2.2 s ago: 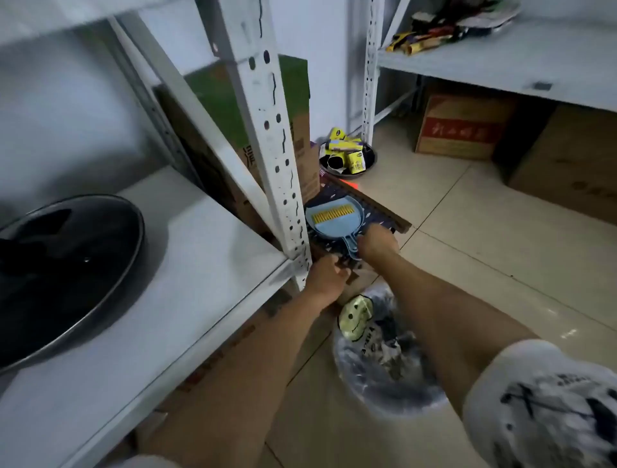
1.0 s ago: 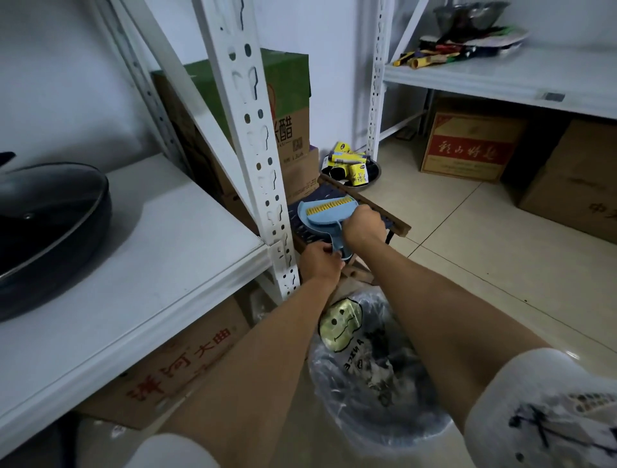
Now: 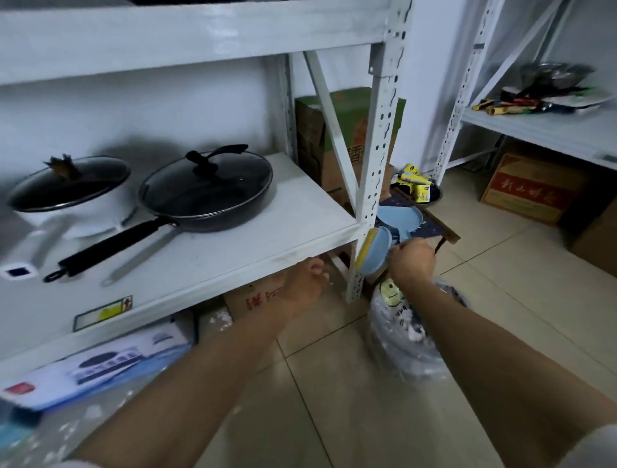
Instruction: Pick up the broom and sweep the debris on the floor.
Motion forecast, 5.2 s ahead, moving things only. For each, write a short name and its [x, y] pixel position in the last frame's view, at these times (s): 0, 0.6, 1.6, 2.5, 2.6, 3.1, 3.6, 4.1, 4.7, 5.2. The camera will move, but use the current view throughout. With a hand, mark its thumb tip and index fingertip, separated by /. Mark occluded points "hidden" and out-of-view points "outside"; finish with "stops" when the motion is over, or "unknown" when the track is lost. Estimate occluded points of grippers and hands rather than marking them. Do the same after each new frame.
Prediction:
small blue hand broom with yellow bristles: [374, 250] [225, 342] [197, 332] [204, 339] [206, 345] [201, 331] [200, 335] [199, 339] [195, 345] [194, 355]
left hand: [324, 276]/[322, 272] [136, 339]/[136, 319] [146, 303]/[147, 290] stops
right hand: [398, 247]/[401, 255] [249, 320]/[250, 322] [209, 325]/[210, 323] [203, 314]/[209, 307] [213, 320]/[218, 316] [209, 332]/[207, 323] unknown

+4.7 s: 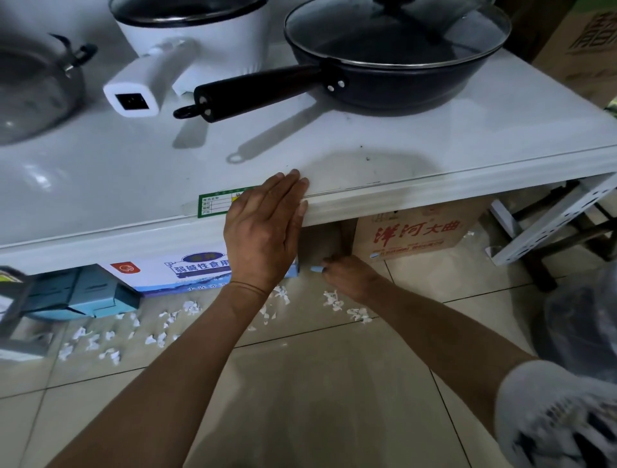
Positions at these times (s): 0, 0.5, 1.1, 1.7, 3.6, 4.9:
small blue hand broom with yellow bristles: [318, 269] [322, 282] [314, 288] [306, 294] [58, 373] [188, 342]
white paper scraps: [154, 330] [154, 330] [154, 330] [154, 330] [154, 330] [187, 320]
left hand: [296, 196]/[300, 177] [297, 196]/[299, 177] [296, 197]/[300, 179] [295, 199]/[298, 179] outside outside
right hand: [342, 278]/[336, 277] [362, 303]/[347, 298] [322, 256]/[321, 256] [337, 341]/[335, 324] [56, 350]/[63, 345] [199, 347]/[212, 337]

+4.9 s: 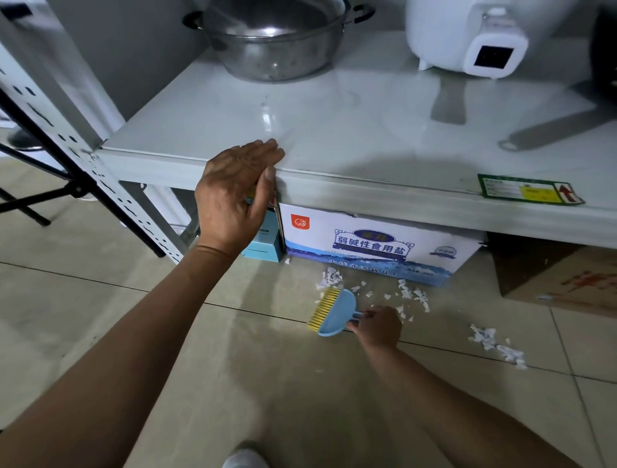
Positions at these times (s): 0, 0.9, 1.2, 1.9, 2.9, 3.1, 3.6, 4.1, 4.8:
small blue hand broom with yellow bristles: [335, 312] [343, 290] [394, 319] [360, 332] [430, 308] [469, 336] [416, 362] [520, 379] [537, 358]
white paper scraps: [386, 294] [391, 310] [372, 332] [431, 314] [464, 360] [471, 366] [538, 361] [571, 357] [565, 397]
left hand: [265, 163]/[278, 149] [273, 164]/[279, 148] [336, 171]/[346, 153] [457, 191]/[459, 175] [456, 187]/[460, 177] [458, 187]/[461, 178] [465, 186]/[466, 177] outside outside
right hand: [347, 320]/[358, 316] [351, 295]/[363, 295] [412, 317]/[416, 321] [373, 341]/[382, 329] [443, 316]/[456, 316] [483, 346]/[487, 349] [431, 374]/[435, 358] [544, 398]/[550, 384] [566, 374]/[566, 369]

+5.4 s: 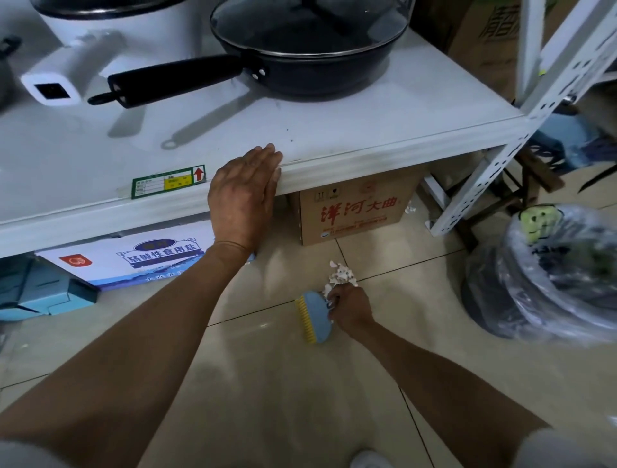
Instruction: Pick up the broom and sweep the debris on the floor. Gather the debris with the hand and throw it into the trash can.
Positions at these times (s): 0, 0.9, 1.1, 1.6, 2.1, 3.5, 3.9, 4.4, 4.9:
small blue hand broom with yellow bristles: [315, 317] [356, 274] [362, 271] [394, 247] [409, 226] hidden hidden hidden hidden
white paper scraps: [339, 279] [352, 303] [353, 301] [359, 300] stops
left hand: [271, 166]/[272, 152] [272, 167]/[273, 153] [273, 167]/[274, 152] [277, 167]/[278, 153] [416, 243]/[419, 205] [446, 195]/[442, 194] unknown
right hand: [333, 311]/[325, 302] [368, 274]/[376, 275] [378, 271]/[388, 273] [415, 247]/[418, 244] [423, 215]/[419, 217] [493, 172]/[522, 142] unknown

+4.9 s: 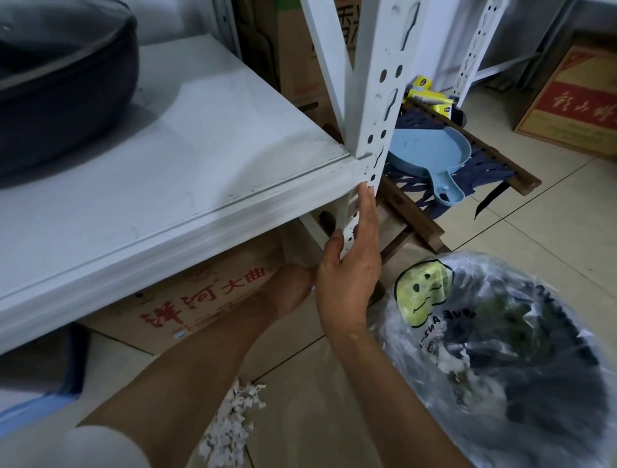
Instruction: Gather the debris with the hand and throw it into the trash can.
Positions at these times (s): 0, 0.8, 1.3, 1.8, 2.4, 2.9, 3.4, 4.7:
small blue hand broom with yellow bristles: hidden [286, 354] [256, 350] [245, 354] [238, 375] [298, 322] [198, 421] [246, 407]
white paper scraps: [232, 423] [232, 423] [232, 423] [232, 423] [223, 428] [215, 448] [198, 459] [208, 461]
left hand: [310, 273]/[311, 271] [260, 388]/[276, 373] [250, 360]/[258, 344] [253, 400]/[254, 362] outside/[175, 440] outside/[178, 443] outside/[183, 444] [182, 452]/[187, 460]
right hand: [345, 240]/[372, 188] [344, 236]/[368, 191] [247, 383]/[249, 339] [257, 390]/[248, 369] [240, 432]/[223, 399] [298, 348]/[288, 325] outside/[193, 458] [264, 407]/[247, 410]

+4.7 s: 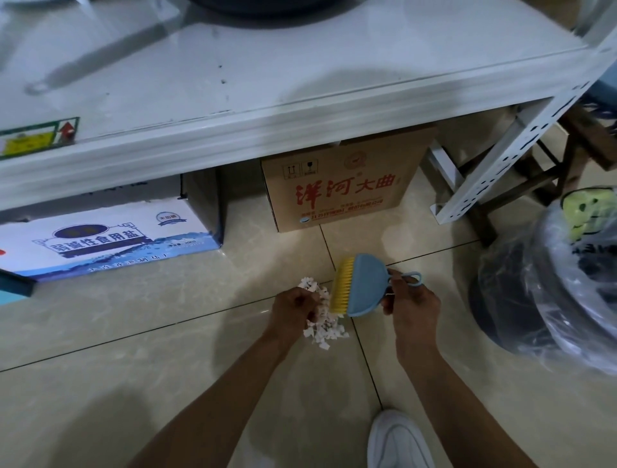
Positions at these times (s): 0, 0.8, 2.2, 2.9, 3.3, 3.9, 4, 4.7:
small blue hand broom with yellow bristles: [361, 285] [385, 278] stops
white paper scraps: [320, 317] [320, 312] [316, 322] [319, 320] [320, 307] [340, 258] [355, 251] outside
left hand: [312, 298]/[319, 303] [315, 338]/[297, 280] [308, 350]/[311, 296] [317, 335]/[312, 303] [309, 312]/[309, 313] [335, 264]/[330, 264] [349, 256]/[341, 259] outside
right hand: [397, 278]/[384, 275] [381, 317]/[393, 328] [320, 349]/[310, 294] [315, 339]/[311, 299] [319, 316]/[319, 311] [340, 269]/[345, 267] [358, 264]/[360, 260] outside

